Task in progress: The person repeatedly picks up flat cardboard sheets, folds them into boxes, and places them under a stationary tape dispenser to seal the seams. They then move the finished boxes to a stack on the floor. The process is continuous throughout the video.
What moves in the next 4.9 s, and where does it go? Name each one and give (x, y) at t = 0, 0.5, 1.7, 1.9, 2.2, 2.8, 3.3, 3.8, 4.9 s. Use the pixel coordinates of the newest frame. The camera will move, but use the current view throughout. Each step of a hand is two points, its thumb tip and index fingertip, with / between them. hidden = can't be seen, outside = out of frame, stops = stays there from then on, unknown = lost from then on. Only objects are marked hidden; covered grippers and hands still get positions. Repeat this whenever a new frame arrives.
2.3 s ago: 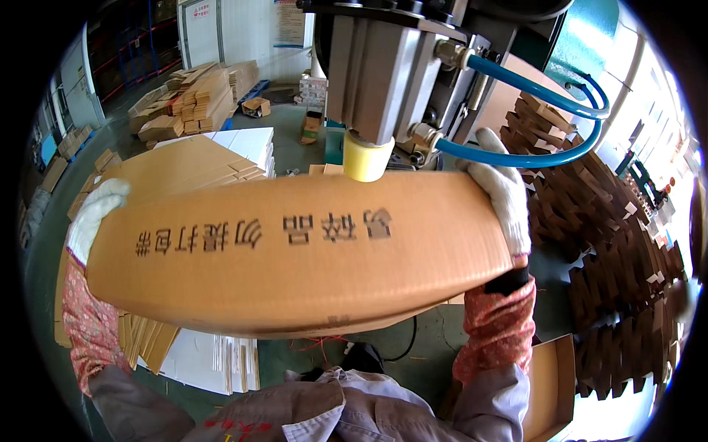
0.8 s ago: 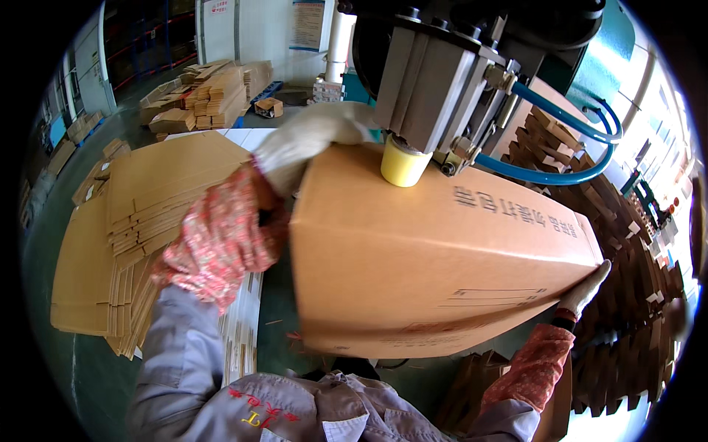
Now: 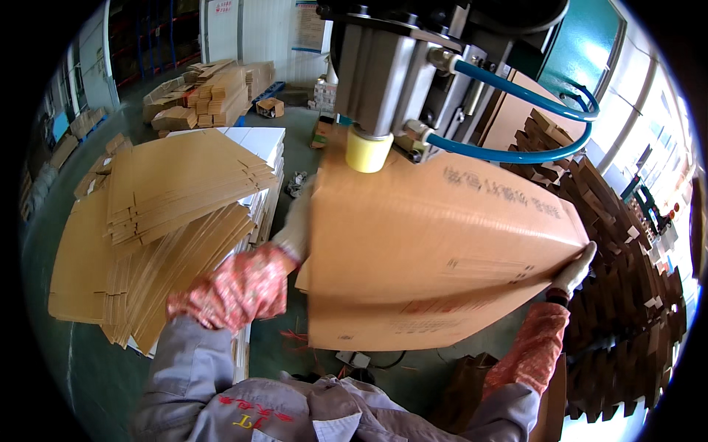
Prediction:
brown printed cardboard box: (426, 254) outside (388, 291) (391, 299) (372, 309) (415, 294) (400, 274) (350, 225) (402, 226)
left hand: (338, 197)/(338, 198) outside (412, 286)/(397, 269) (272, 197)/(251, 184) (294, 275)/(296, 243) (345, 248)/(349, 240) (296, 183)/(297, 172) (128, 189)/(139, 190) (229, 129)/(249, 129)
right hand: (590, 241)/(575, 236) (474, 263)/(467, 246) (470, 316)/(483, 320) (483, 319)/(489, 317) (454, 340)/(462, 332) (490, 325)/(497, 308) (505, 302)/(505, 284) (492, 177)/(483, 154) (583, 256)/(554, 229)

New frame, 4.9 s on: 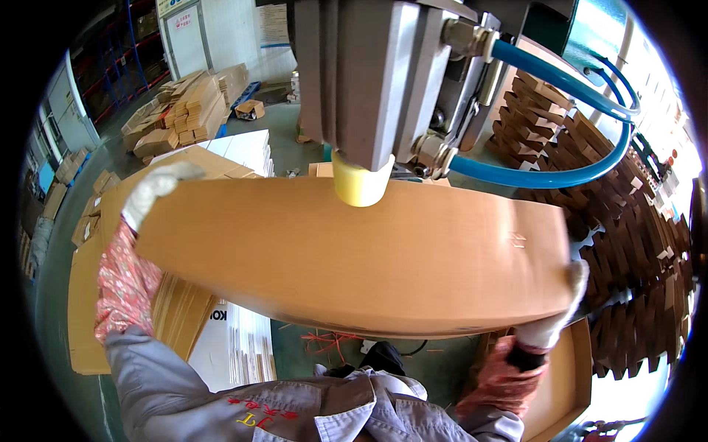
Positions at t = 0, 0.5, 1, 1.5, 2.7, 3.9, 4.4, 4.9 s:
brown printed cardboard box: (354, 260) (426, 232) (416, 237) (405, 324) (427, 243) (553, 377) (560, 364) (560, 364)
brown printed cardboard box: (407, 231) (407, 231) (407, 231) (407, 231) (407, 231) (407, 231) (417, 247) (423, 257)
left hand: (173, 180)/(197, 169) (294, 137)/(311, 131) (259, 139)/(274, 125) (250, 354)/(258, 335) (281, 208)/(306, 204) (515, 376)/(508, 358) (308, 294)/(297, 293) (277, 299)/(277, 292)
right hand: (584, 258)/(548, 222) (627, 217)/(600, 198) (605, 206)/(577, 193) (588, 266)/(567, 258) (620, 200)/(618, 189) (596, 414)/(596, 413) (468, 275)/(475, 272) (485, 287)/(486, 281)

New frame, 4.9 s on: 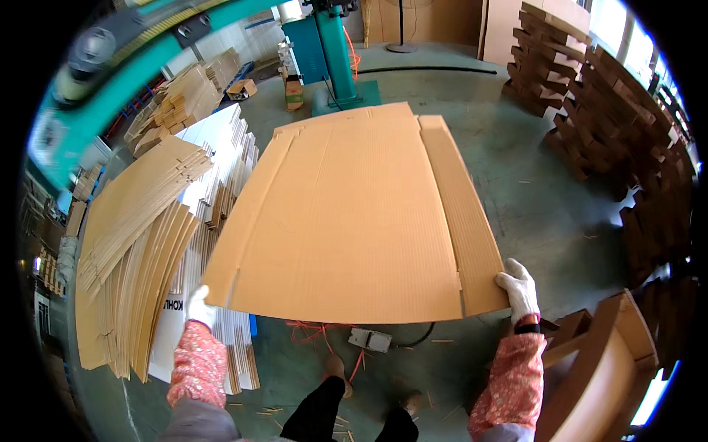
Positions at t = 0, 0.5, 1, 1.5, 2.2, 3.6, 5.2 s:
brown printed cardboard box: (354, 221) (339, 236) (314, 334) (319, 342) (319, 343) (320, 273) (193, 227)
left hand: (203, 283)/(208, 275) (93, 237)/(112, 225) (154, 363)/(143, 296) (148, 392)/(148, 333) (145, 401)/(145, 357) (60, 203)/(64, 199) unknown

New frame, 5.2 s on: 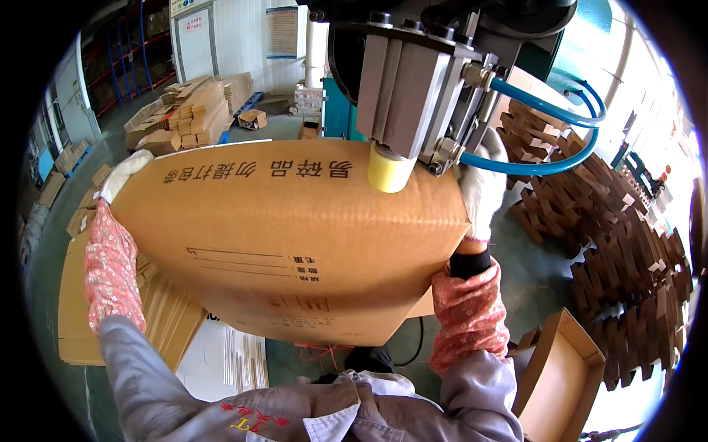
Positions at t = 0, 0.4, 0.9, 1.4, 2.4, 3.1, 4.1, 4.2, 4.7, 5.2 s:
brown printed cardboard box: (299, 238) (363, 251) (450, 240) (438, 241) outside (376, 303) (402, 287) (398, 287) (389, 321) (344, 252)
left hand: (146, 151)/(138, 164) (183, 181)/(200, 174) (354, 130)/(353, 135) (343, 215)/(346, 230) (450, 405)/(459, 378) (319, 242)/(296, 194) (347, 257)/(348, 259) (353, 252)/(350, 248) (241, 251)/(240, 214) (138, 220)/(140, 213)
right hand: (473, 147)/(479, 131) (569, 251)/(553, 228) (609, 235)/(597, 225) (596, 221)/(580, 214) outside (477, 299)/(486, 301) (506, 291)/(495, 282) (489, 303)/(488, 290) (528, 286)/(520, 274) (493, 182)/(481, 164)

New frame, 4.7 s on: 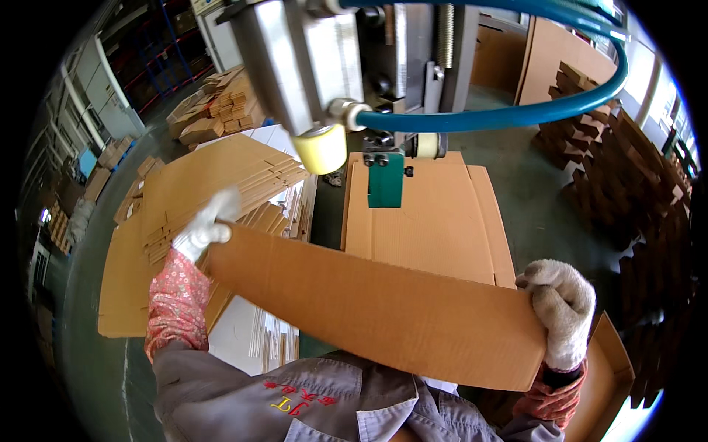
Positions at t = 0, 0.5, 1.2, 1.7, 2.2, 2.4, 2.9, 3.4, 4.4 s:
brown printed cardboard box: (376, 313) (320, 234) (323, 203) (335, 219) (456, 237) (484, 228) (484, 237) (512, 302) (602, 389)
left hand: (228, 231)/(240, 195) (144, 208)/(148, 202) (177, 120)/(181, 125) (167, 161)/(176, 167) (273, 140)/(290, 129) (330, 114)/(340, 109) (345, 154)/(351, 141) (431, 346)/(450, 342) (523, 322)/(519, 311)
right hand: (538, 302)/(529, 284) (484, 150)/(470, 128) (476, 94)/(483, 62) (490, 260)/(490, 203) (664, 265)/(646, 239) (670, 248)/(656, 230) (668, 222)/(654, 213) unknown

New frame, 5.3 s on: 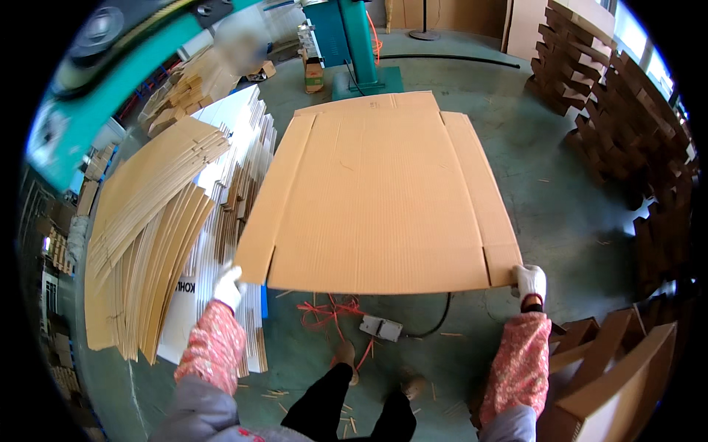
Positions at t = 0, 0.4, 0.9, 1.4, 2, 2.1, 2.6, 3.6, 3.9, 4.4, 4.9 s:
brown printed cardboard box: (376, 199) (253, 293) hidden hidden (190, 430) (197, 418) (197, 359) (130, 204) (131, 199) (60, 290) (277, 213)
left hand: (238, 266)/(239, 259) (181, 237)/(185, 233) (89, 319)/(101, 286) (156, 292)/(139, 273) (131, 387)/(128, 300) (138, 372)/(141, 316) unknown
right hand: (518, 268)/(518, 271) (599, 200)/(597, 192) unknown

